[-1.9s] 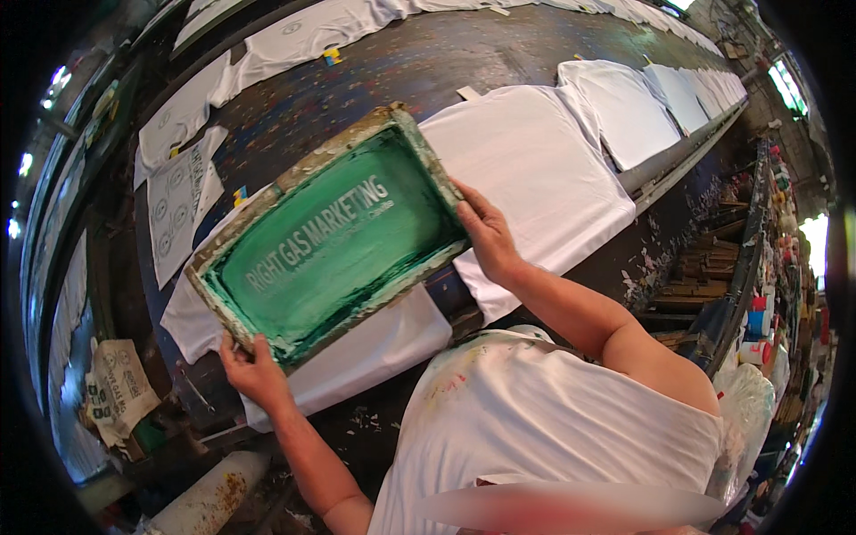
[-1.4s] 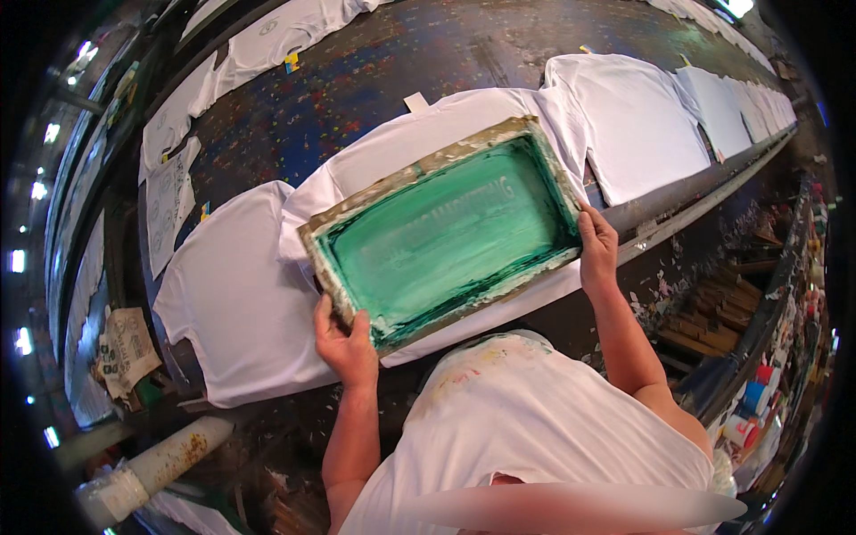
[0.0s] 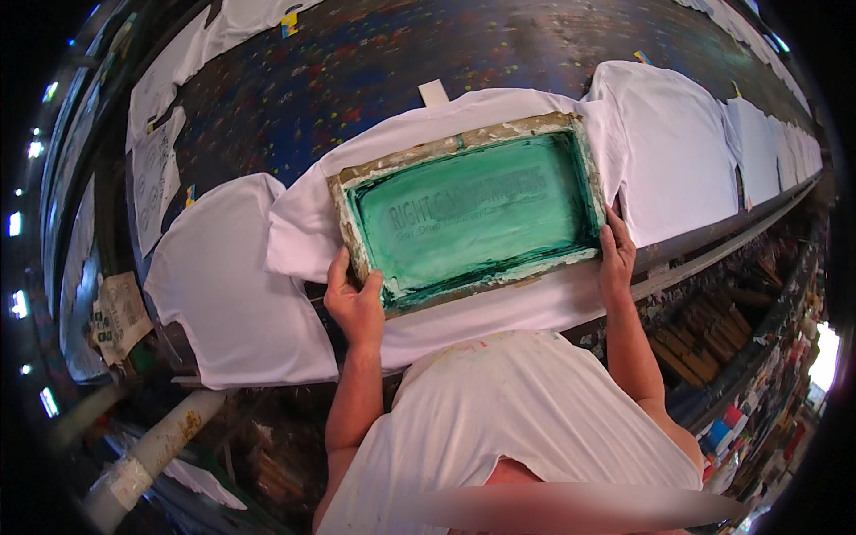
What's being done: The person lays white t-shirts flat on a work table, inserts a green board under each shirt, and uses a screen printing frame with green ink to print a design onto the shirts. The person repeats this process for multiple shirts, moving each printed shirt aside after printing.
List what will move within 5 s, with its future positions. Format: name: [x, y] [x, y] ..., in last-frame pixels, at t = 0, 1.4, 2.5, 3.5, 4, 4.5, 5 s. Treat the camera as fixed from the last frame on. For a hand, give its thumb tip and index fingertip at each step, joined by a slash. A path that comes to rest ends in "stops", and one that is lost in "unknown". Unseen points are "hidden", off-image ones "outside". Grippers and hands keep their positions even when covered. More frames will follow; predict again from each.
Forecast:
wooden screen printing frame with green mesh: [468, 214] [458, 202] [440, 210] [456, 216] [465, 216] [457, 218] [455, 222]
left hand: [376, 271]/[348, 247] [361, 266]/[331, 244] [350, 276]/[323, 251] [362, 273]/[332, 251] [369, 270]/[341, 248] [364, 274]/[337, 252] [362, 275]/[336, 252]
right hand: [604, 227]/[604, 204] [598, 224]/[593, 204] [586, 229]/[586, 205] [594, 225]/[591, 204] stops

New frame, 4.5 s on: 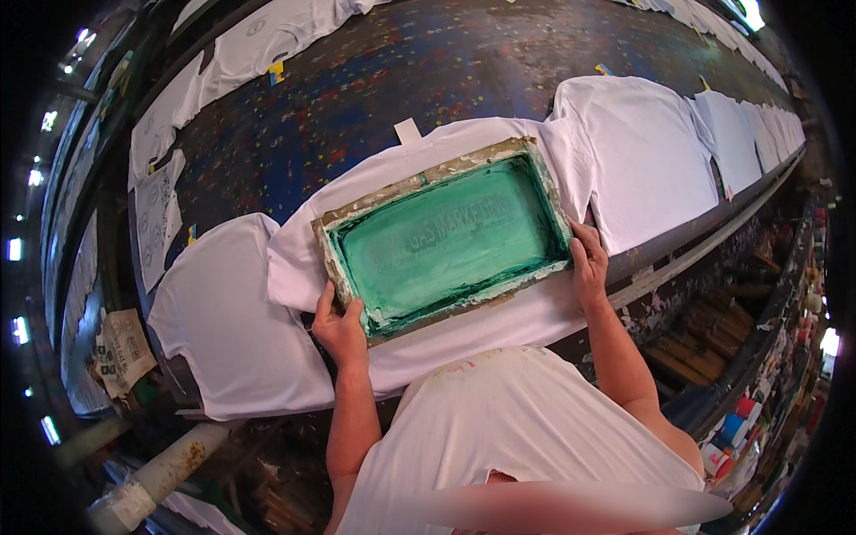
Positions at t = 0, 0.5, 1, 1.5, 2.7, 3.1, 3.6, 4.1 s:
left hand: [357, 299]/[333, 279] [355, 300]/[333, 280] [340, 294]/[318, 277] [319, 301]/[308, 283] [313, 302]/[294, 284] [353, 295]/[322, 271] [358, 297]/[330, 271] [362, 295]/[336, 270]
right hand: [573, 240]/[570, 220] [574, 240]/[570, 220] [581, 231]/[576, 214] [596, 223]/[584, 207] [636, 245]/[609, 225] [575, 226]/[566, 210] [571, 235]/[565, 219] [577, 237]/[571, 218]

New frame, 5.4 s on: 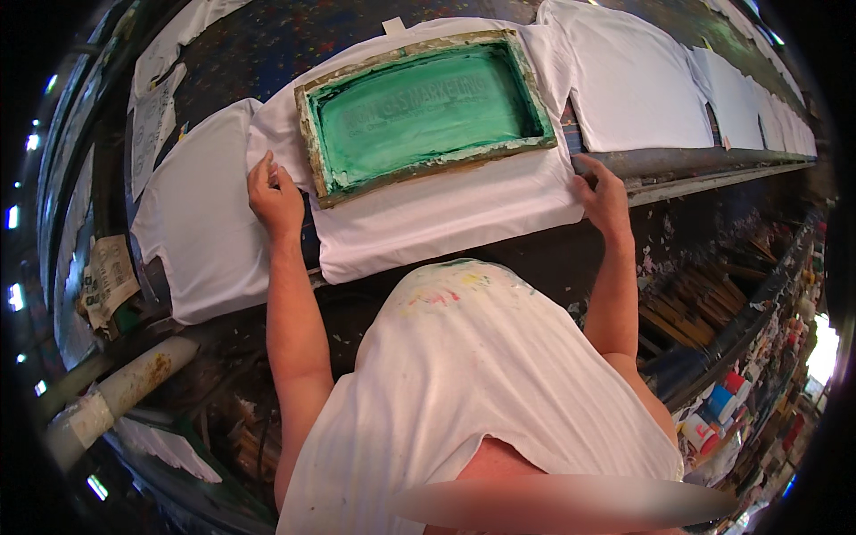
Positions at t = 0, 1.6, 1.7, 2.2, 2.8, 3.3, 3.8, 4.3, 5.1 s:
left hand: [278, 171]/[270, 153] [330, 169]/[305, 149] [330, 169]/[305, 150] [330, 176]/[306, 157] [333, 177]/[309, 157] [336, 175]/[311, 155] [329, 174]/[306, 154] stops
right hand: [578, 177]/[582, 156] [549, 124]/[548, 110] [549, 126]/[548, 112] [555, 140]/[553, 125] [562, 139]/[559, 123] [563, 134]/[559, 120] [553, 135]/[551, 119] [545, 134]/[544, 116] [545, 133]/[542, 115]

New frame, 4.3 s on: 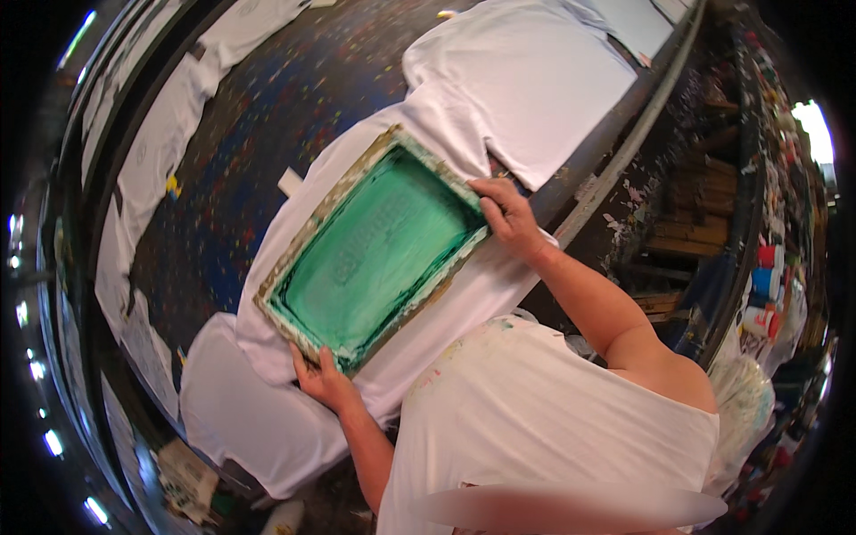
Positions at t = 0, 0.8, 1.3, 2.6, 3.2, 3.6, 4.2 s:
left hand: [324, 349]/[294, 339] [324, 348]/[294, 337] [331, 332]/[302, 327] [317, 341]/[291, 333] [313, 340]/[288, 334] [315, 337]/[289, 332] [322, 327]/[298, 329]
right hand: [485, 201]/[474, 184] [484, 198]/[472, 182] [497, 172]/[483, 156] [476, 194]/[466, 177] [474, 194]/[462, 176] [475, 190]/[460, 171] [478, 182]/[464, 162]

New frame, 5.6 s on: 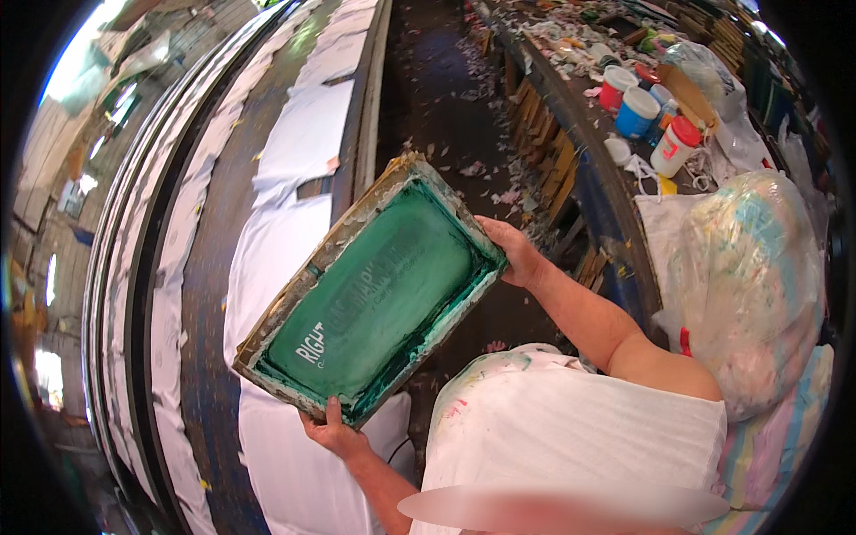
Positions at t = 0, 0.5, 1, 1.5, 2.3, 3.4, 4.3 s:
wooden screen printing frame with green mesh: [373, 289] [371, 275] [366, 190] [342, 209] hidden hidden hidden
left hand: [335, 397]/[303, 385] [330, 367]/[303, 351] [330, 281]/[306, 268] [361, 333]/[323, 343] unknown
right hand: [486, 219]/[459, 220] [502, 220]/[480, 209] [490, 129]/[468, 135] [416, 98]/[397, 110] unknown

